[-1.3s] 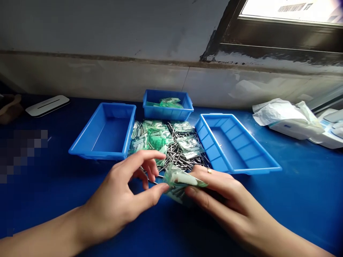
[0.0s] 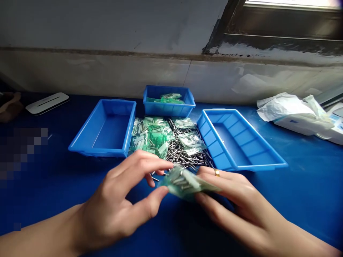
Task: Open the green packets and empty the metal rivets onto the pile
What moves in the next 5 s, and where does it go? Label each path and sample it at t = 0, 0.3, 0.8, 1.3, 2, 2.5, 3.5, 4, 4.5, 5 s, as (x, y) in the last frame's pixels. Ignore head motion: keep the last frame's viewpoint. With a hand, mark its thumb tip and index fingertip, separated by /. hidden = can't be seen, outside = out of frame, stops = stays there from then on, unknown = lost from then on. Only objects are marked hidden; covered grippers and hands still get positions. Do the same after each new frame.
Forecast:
green plastic packet of rivets: (186, 183) (188, 185) (183, 191) (191, 192) (192, 114) (167, 95) (164, 83) hidden hidden hidden
green plastic packet of rivets: hidden hidden hidden hidden hidden hidden (170, 150) (188, 198) (182, 198) (175, 191)
left hand: (159, 184)/(175, 169) (162, 184)/(176, 192) (171, 198)/(190, 193) (167, 187)/(178, 193) (163, 195)/(169, 195) (178, 213)/(165, 221) (178, 219)/(180, 200) (175, 198)/(167, 210) (174, 198)/(173, 202) (162, 189)/(169, 206)
right hand: (197, 191)/(199, 218) (201, 190)/(192, 185) (185, 208)/(187, 219) (198, 195)/(175, 190) (219, 137)/(196, 131) (171, 101)/(171, 99) (180, 148)/(174, 158) unknown

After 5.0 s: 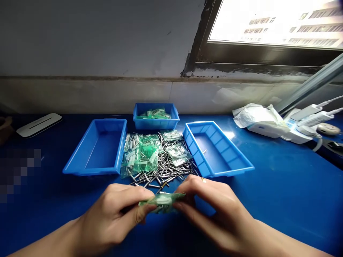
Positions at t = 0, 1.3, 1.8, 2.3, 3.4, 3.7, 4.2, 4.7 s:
green plastic packet of rivets: (162, 202) (167, 197) (169, 199) (172, 196) (170, 199) (170, 192) (167, 196) (163, 202)
left hand: (152, 201)/(158, 216) (150, 194)/(155, 209) (159, 222)/(165, 212) (151, 195)/(157, 202) (159, 225)/(172, 216) (149, 200)/(156, 197) (150, 201)/(155, 215) (159, 215)/(166, 218)
right hand: (176, 200)/(174, 207) (172, 196)/(174, 213) (164, 230)/(163, 211) (182, 198)/(170, 205) (165, 220)/(166, 210) (179, 201)/(168, 211) (171, 198)/(168, 209) (164, 219)/(168, 211)

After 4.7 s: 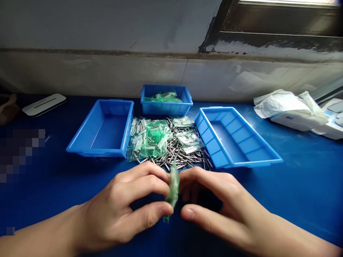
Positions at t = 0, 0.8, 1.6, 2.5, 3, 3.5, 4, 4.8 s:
green plastic packet of rivets: (173, 189) (180, 180) (175, 186) (179, 175) (180, 178) (177, 177) (171, 176) (181, 181)
left hand: (168, 202)/(176, 206) (161, 184)/(157, 197) (163, 195)/(175, 156) (167, 191)/(172, 200) (164, 186)/(164, 201) (159, 187)/(161, 199) (159, 192)/(163, 196) (159, 193)/(170, 183)
right hand: (174, 207)/(178, 200) (191, 184)/(184, 186) (184, 205)/(165, 204) (176, 187)/(188, 198) (177, 189)/(200, 198) (177, 187)/(196, 199) (176, 182)/(179, 199) (183, 194)/(174, 210)

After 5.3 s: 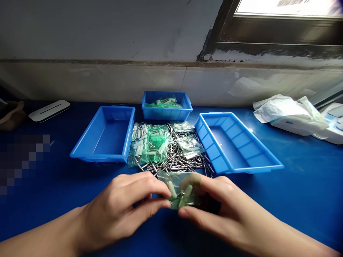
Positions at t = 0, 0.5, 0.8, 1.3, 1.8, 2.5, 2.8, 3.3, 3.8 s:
green plastic packet of rivets: (181, 190) (179, 190) (178, 189) (172, 191) (190, 180) (184, 192) (182, 187) (180, 189) (179, 195)
left hand: (165, 197)/(171, 200) (159, 194)/(172, 202) (152, 194)/(173, 201) (164, 201)/(169, 200) (161, 205)/(181, 188) (174, 222)/(187, 219) (162, 188)/(163, 171) (159, 192)/(167, 203) (155, 190)/(180, 183)
right hand: (177, 210)/(183, 212) (178, 199)/(181, 210) (181, 194)/(177, 206) (180, 192)/(208, 213) (199, 193)/(183, 198) (177, 216)/(176, 202) (193, 194)/(173, 199) (189, 189)/(194, 194) (191, 193)/(181, 200)

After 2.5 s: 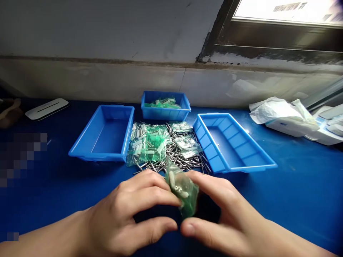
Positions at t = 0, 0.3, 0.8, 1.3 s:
left hand: (172, 219)/(185, 217) (161, 187)/(162, 169) (158, 190)/(166, 201) (154, 188)/(179, 181)
right hand: (175, 214)/(174, 200) (191, 192)/(172, 197) (188, 187)/(192, 192) (189, 191)/(180, 198)

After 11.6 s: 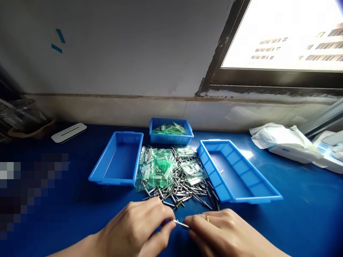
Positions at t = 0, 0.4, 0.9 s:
silver metal rivet: (181, 223) (178, 230) (175, 238)
left hand: (173, 220)/(175, 228) (178, 228)/(189, 230) (182, 234)/(179, 245)

